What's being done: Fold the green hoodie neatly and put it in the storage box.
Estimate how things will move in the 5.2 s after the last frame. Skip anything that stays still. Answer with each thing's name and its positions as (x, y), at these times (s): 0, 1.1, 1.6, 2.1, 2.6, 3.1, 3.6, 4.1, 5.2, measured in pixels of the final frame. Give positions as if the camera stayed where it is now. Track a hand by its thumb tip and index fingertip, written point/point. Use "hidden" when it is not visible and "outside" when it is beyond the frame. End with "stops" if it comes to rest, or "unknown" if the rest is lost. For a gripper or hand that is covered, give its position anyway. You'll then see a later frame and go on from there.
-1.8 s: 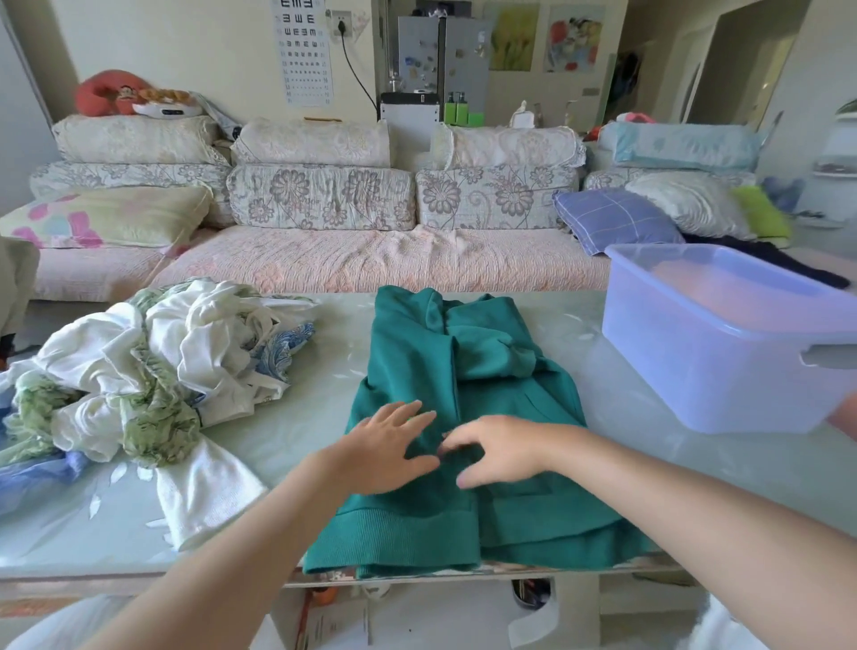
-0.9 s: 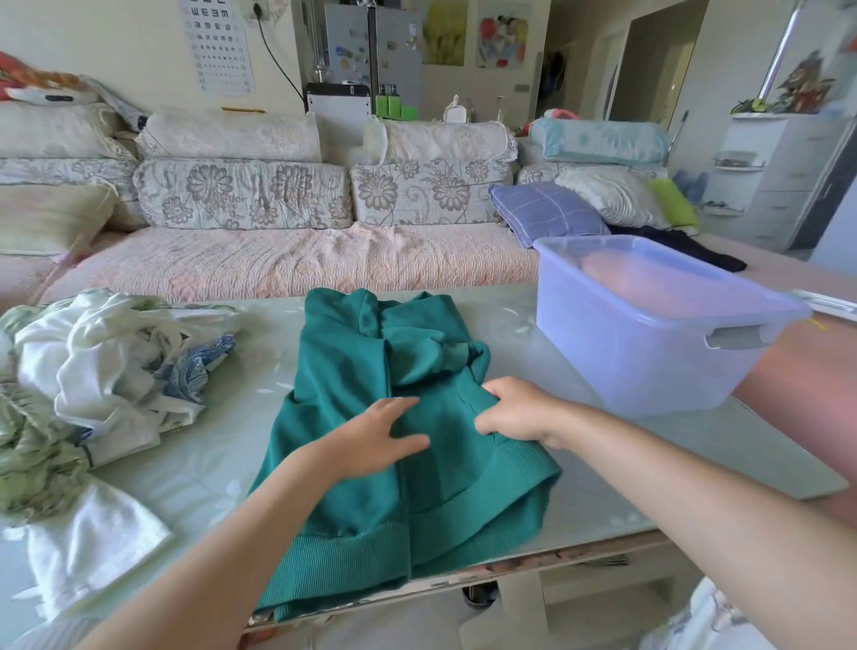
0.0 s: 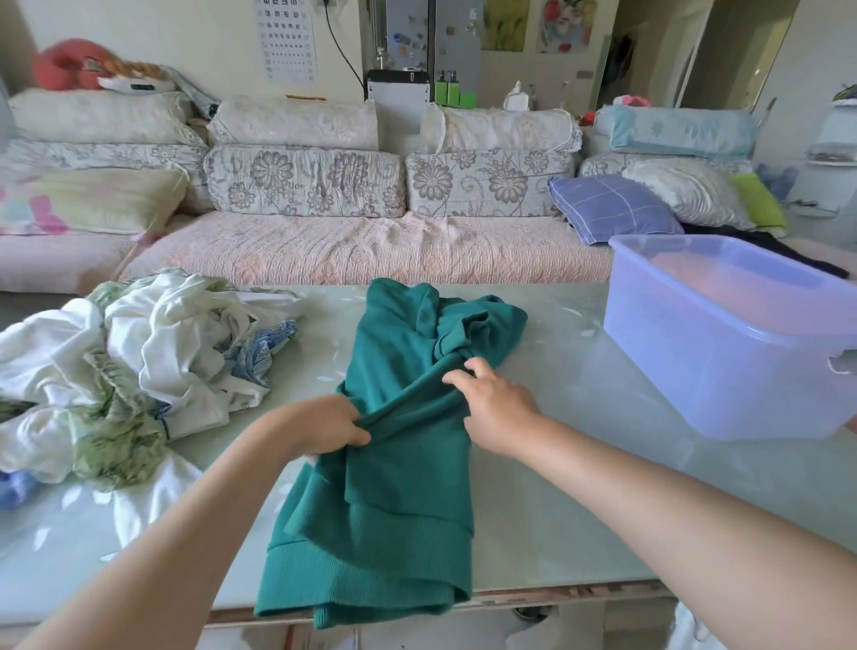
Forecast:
green hoodie: (402, 442) (419, 383) (408, 373) (395, 371) (396, 368) (396, 376) (395, 380) (389, 386) (371, 446)
left hand: (369, 435)/(347, 448) (501, 385)/(477, 341) (393, 318)/(400, 313) (389, 303)/(373, 278) (383, 284)/(390, 265) (388, 313)/(374, 297) (380, 315)/(360, 305) (375, 321)/(376, 313) (345, 418)/(347, 431)
right hand: (475, 412)/(447, 376) (503, 351)/(494, 341) (416, 288)/(402, 266) (396, 298)/(403, 281) (385, 301)/(386, 278) (400, 301)/(410, 285) (393, 309)/(395, 299) (406, 350)/(410, 327) (397, 413)/(395, 372)

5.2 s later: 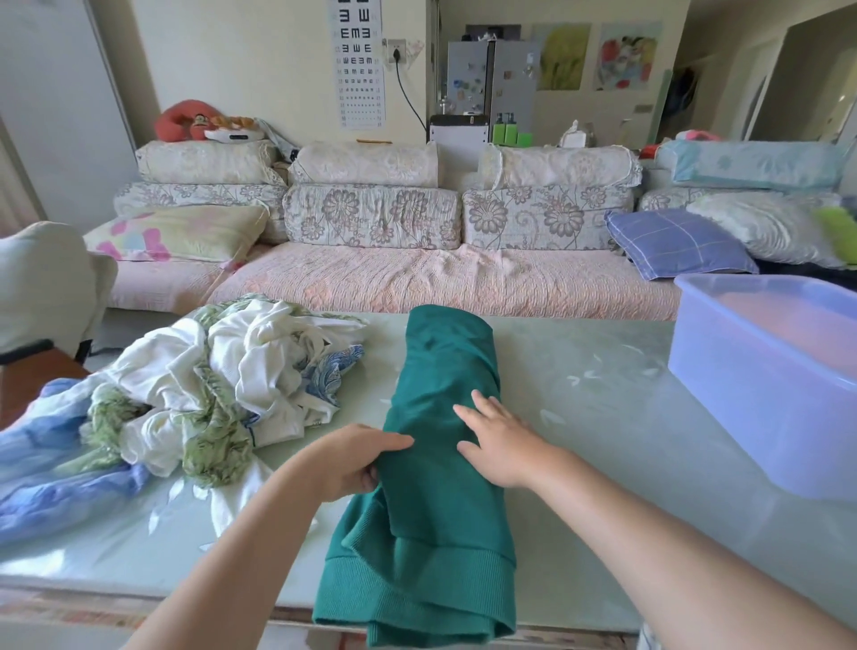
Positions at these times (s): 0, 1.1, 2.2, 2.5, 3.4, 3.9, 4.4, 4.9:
green hoodie: (435, 469) (422, 460) (431, 471) (441, 471) (482, 472) (479, 429) (477, 425) (475, 413)
left hand: (414, 440)/(414, 452) (354, 447)/(360, 479) (361, 526)/(351, 521) (414, 488)/(411, 441) (449, 551)/(472, 498) (430, 409)/(416, 421) (465, 397)/(467, 373) (445, 360)/(435, 371)
right hand: (460, 439)/(458, 399) (394, 542)/(393, 450) (433, 541)/(415, 494) (461, 572)/(417, 527) (531, 491)/(539, 499) (530, 382)/(533, 383) (499, 380)/(491, 359) (487, 371)/(494, 363)

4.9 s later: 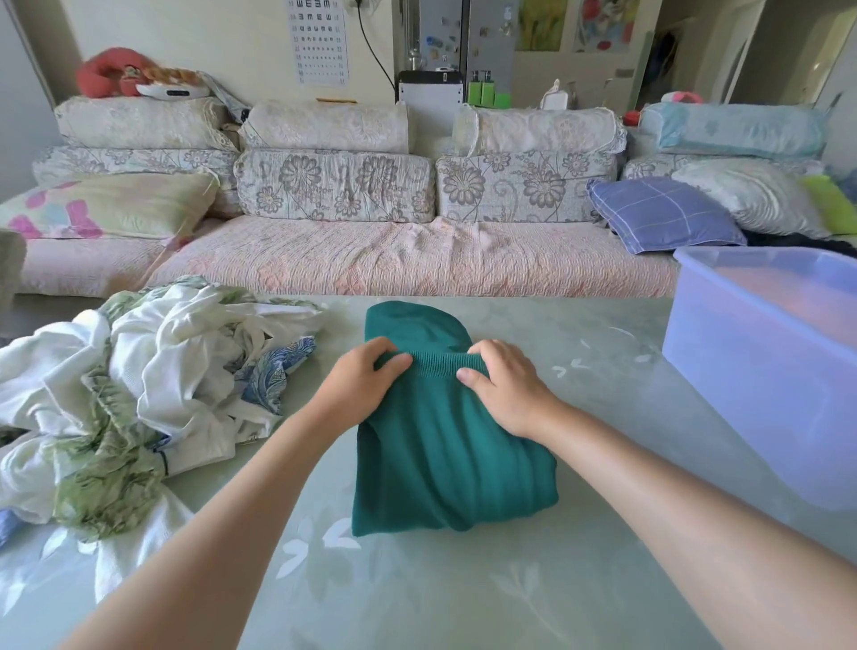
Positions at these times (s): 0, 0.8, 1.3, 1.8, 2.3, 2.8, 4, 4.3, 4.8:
green hoodie: (445, 422) (433, 412) (438, 410) (458, 426) (453, 404) (446, 381) (437, 389) (428, 385) (425, 393)
left hand: (407, 358)/(396, 372) (435, 545)/(430, 426) (355, 478)/(419, 432) (443, 568)/(452, 428) (419, 418)/(421, 397) (419, 324)/(425, 299) (433, 431)/(410, 334) (424, 436)/(389, 343) (405, 338)/(413, 317)
right hand: (460, 370)/(468, 359) (454, 438)/(444, 390) (508, 484)/(458, 420) (555, 463)/(503, 444) (500, 462)/(498, 397) (475, 335)/(474, 352) (442, 348)/(444, 310) (412, 391)/(425, 330) (423, 361)/(420, 337)

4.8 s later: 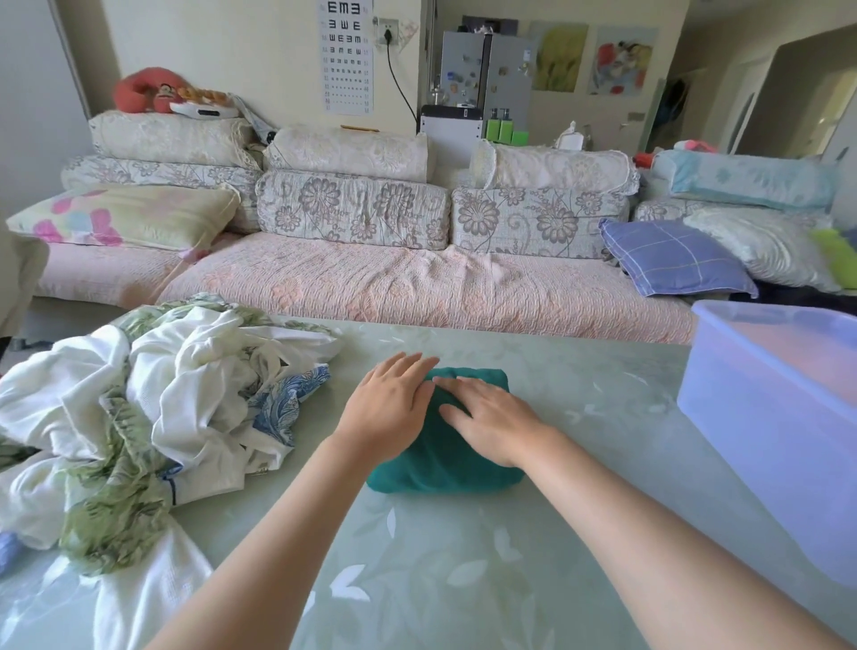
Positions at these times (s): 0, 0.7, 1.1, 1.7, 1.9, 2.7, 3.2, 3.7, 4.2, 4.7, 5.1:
green hoodie: (442, 436) (449, 412) (452, 400) (641, 185) (855, 138) outside outside outside outside outside outside
left hand: (426, 379)/(434, 357) (426, 373)/(430, 364) (441, 369)/(417, 367) (617, 197)/(579, 187) (835, 151)/(762, 142) outside/(809, 404) outside/(809, 411) outside/(832, 392) (836, 449)/(790, 460) (787, 366)/(786, 314) (770, 361)/(741, 307)
right hand: (442, 403)/(438, 376) (465, 371)/(484, 365) (463, 376)/(492, 381) (662, 198)/(682, 186) outside outside outside outside outside outside/(832, 415) outside/(793, 413)

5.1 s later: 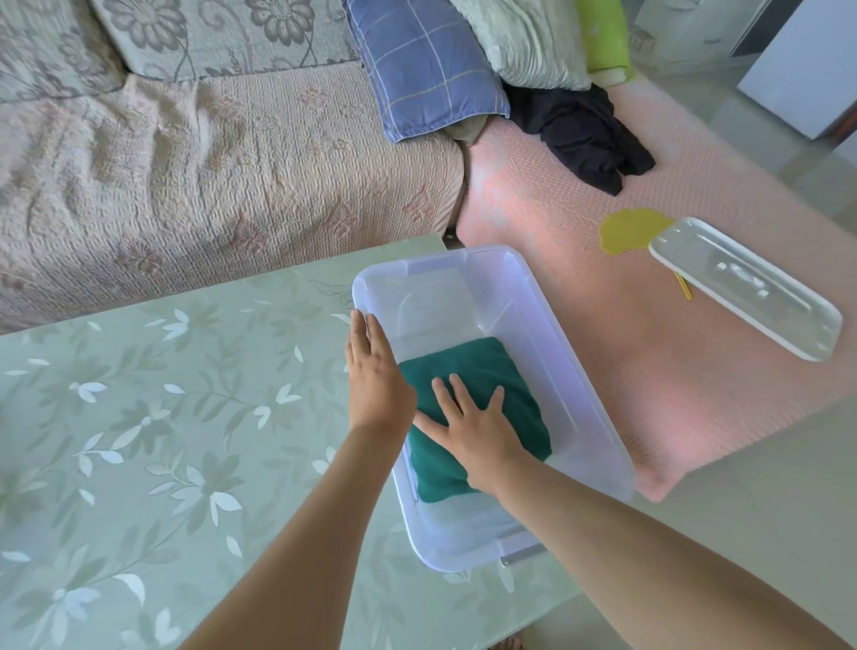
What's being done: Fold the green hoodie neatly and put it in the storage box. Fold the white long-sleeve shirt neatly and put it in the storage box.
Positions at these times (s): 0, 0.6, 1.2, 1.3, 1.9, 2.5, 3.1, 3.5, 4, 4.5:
green hoodie: (469, 415) (453, 380) (491, 368) stops
left hand: (381, 381)/(361, 312) (376, 384)/(356, 315) (130, 367)/(129, 330) (8, 402)/(19, 364) outside outside outside outside outside outside
right hand: (477, 466)/(417, 402) (465, 438)/(424, 365) (138, 350)/(136, 341) (14, 384)/(23, 377) outside outside outside outside outside (41, 619)/outside

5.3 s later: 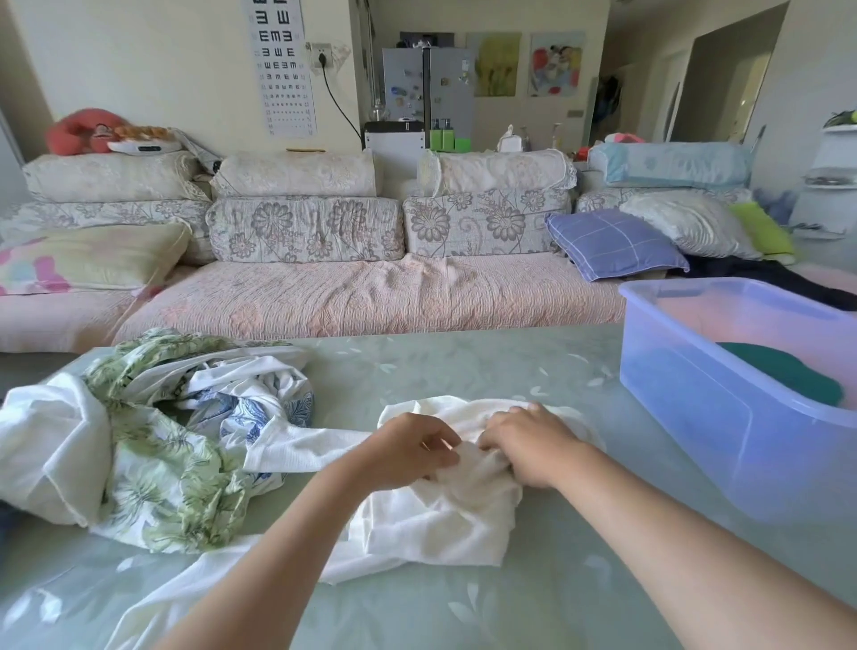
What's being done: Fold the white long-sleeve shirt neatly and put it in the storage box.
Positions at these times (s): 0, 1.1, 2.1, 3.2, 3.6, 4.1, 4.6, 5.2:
white long-sleeve shirt: (449, 489) (466, 473) (440, 460) (470, 520) (496, 531) (468, 528) (470, 498) (470, 483)
left hand: (451, 458)/(455, 452) (449, 492)/(454, 432) (384, 475)/(368, 458) (442, 469)/(447, 479) (451, 521)/(422, 492) (397, 452)/(412, 411) (389, 339)/(402, 320) (429, 415)/(423, 420)
right hand: (513, 459)/(478, 446) (561, 402)/(557, 372) (496, 419)/(473, 406) (520, 463)/(499, 428) (627, 461)/(628, 452) (525, 457)/(507, 435) (564, 401)/(556, 376) (513, 403)/(523, 407)

